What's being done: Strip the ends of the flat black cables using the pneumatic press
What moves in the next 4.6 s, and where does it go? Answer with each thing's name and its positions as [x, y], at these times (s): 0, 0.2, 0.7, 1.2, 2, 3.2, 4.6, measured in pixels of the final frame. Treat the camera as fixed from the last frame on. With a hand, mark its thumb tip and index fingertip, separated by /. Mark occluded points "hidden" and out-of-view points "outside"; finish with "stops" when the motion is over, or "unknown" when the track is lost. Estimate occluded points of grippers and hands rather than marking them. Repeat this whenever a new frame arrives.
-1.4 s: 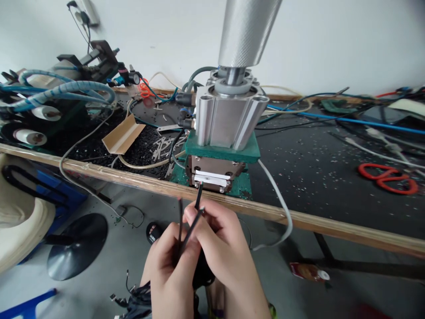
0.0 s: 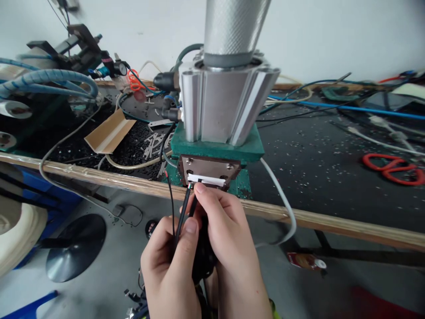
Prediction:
bundle of flat black cables: [199, 253] [199, 252] [188, 268] [179, 284] [203, 249] [204, 257] [200, 271]
left hand: [190, 216]/[189, 232] [188, 218]/[189, 232] [166, 245]/[167, 245] [166, 251]/[167, 267] [191, 221]/[188, 243] [192, 216]/[189, 240] [180, 234]/[186, 271]
right hand: [186, 179]/[181, 213] [189, 181]/[178, 212] [183, 202]/[175, 237] [175, 227]/[164, 230] [186, 181]/[184, 226] [183, 183]/[188, 222] [188, 216]/[179, 247]

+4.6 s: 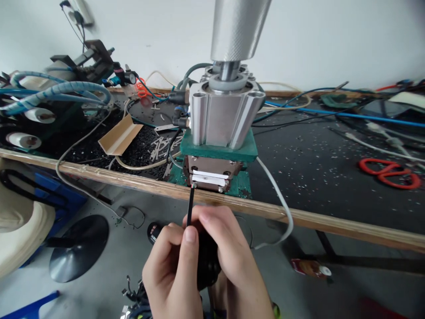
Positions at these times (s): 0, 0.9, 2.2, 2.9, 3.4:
bundle of flat black cables: [205, 259] [211, 238] [210, 246] [209, 283] [213, 244]
left hand: [187, 226]/[191, 260] [199, 207]/[199, 240] [195, 211]/[198, 240] [193, 233]/[197, 266] [202, 204]/[207, 234]
right hand: [193, 211]/[186, 238] [196, 185]/[194, 206] [196, 194]/[191, 213] [189, 206]/[184, 224] [199, 183]/[199, 206]

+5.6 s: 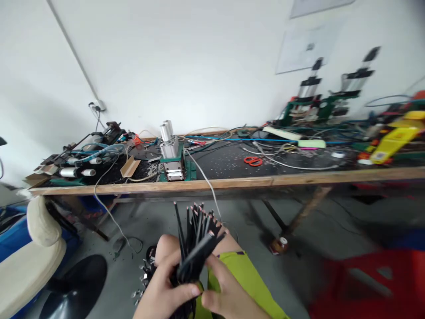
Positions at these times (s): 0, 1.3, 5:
bundle of flat black cables: [193, 253] [232, 242] hidden
left hand: [195, 277]/[187, 255] [251, 277]/[238, 269] outside
right hand: [196, 290]/[190, 268] [199, 287]/[206, 237] unknown

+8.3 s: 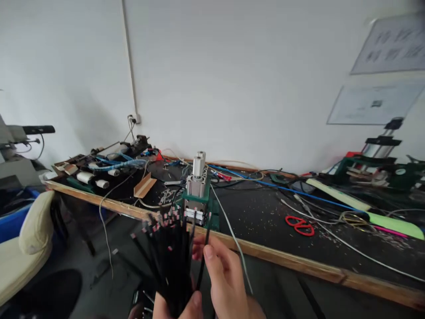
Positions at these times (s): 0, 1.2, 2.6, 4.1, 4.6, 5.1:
bundle of flat black cables: [171, 264] [157, 242] [159, 242] [162, 236] [160, 246] [160, 246]
left hand: [192, 291]/[193, 282] [182, 258]/[180, 263] [184, 257]/[181, 264] unknown
right hand: [206, 242]/[195, 245] [191, 219]/[188, 235] [191, 216]/[188, 235] [181, 225]/[177, 243] [179, 229]/[173, 240] [190, 219]/[187, 234]

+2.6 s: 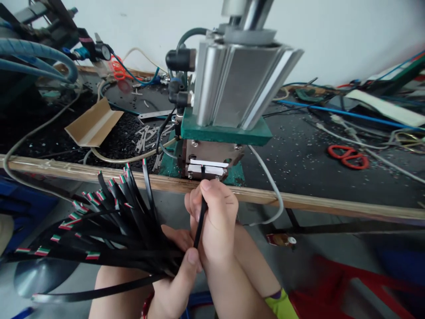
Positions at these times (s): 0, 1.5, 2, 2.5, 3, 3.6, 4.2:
bundle of flat black cables: [138, 237] [136, 246] [142, 249] [145, 238] [142, 234] stops
right hand: [199, 175]/[197, 208] [185, 211]/[179, 242] [184, 241]/[170, 255] [198, 183]/[195, 209] [201, 180]/[199, 207] [201, 173]/[199, 200] [201, 173]/[200, 200]

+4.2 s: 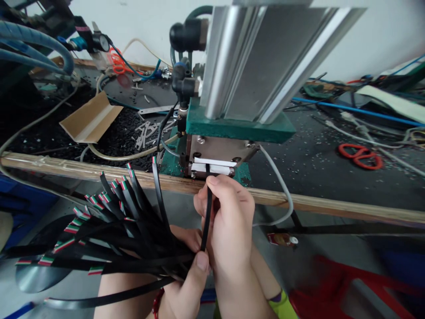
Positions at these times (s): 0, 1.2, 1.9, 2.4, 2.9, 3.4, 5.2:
bundle of flat black cables: [138, 237] [146, 238] [137, 255] [117, 271] [120, 252] [138, 241] [148, 231]
left hand: [201, 249]/[195, 253] [198, 248]/[197, 254] [183, 262]/[192, 263] [169, 272]/[176, 274] unknown
right hand: [205, 173]/[204, 202] [202, 189]/[193, 211] [176, 203]/[181, 229] [181, 214]/[190, 226] [145, 217]/[149, 231] [192, 184]/[191, 219] [199, 173]/[207, 209]

